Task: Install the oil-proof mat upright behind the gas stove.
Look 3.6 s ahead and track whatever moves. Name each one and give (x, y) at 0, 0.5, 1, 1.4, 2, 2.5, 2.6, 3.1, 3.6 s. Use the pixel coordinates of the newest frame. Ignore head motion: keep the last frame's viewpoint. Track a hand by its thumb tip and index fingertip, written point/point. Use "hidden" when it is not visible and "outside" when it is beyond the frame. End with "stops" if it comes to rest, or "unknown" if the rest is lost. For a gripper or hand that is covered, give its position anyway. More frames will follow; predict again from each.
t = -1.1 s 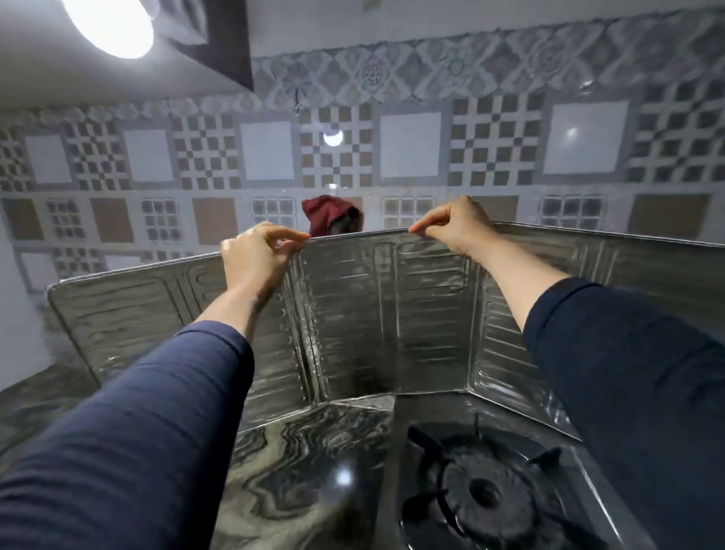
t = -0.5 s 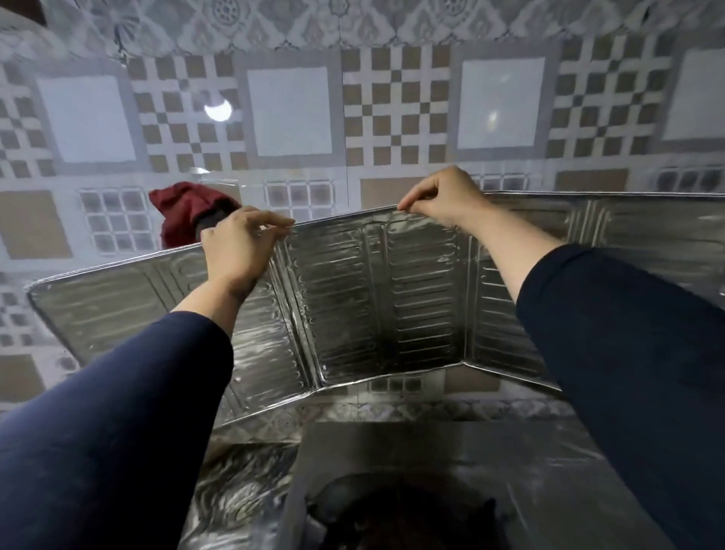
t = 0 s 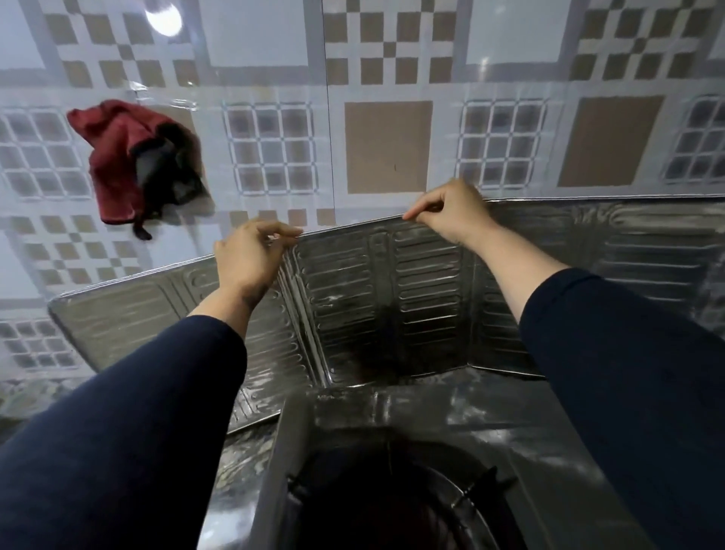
silver foil folding splatter guard: (385, 297) (384, 323) (372, 324) (371, 324) (380, 319) (376, 323) (376, 326) (353, 329) (355, 329)
left hand: (296, 231)/(302, 226) (304, 254)/(313, 254) (282, 256)/(297, 261) (278, 260)/(292, 250) (259, 258)/(278, 252) (275, 286)/(279, 272) (273, 285)/(280, 271) (263, 284)/(266, 271) (265, 279)/(263, 268)
right hand: (415, 216)/(402, 214) (422, 252)/(406, 253) (402, 258)/(386, 260) (357, 258)/(341, 254) (375, 250)/(352, 250) (355, 259)/(341, 258) (341, 263)/(328, 257) (323, 258)/(305, 257) (324, 259)/(309, 254)

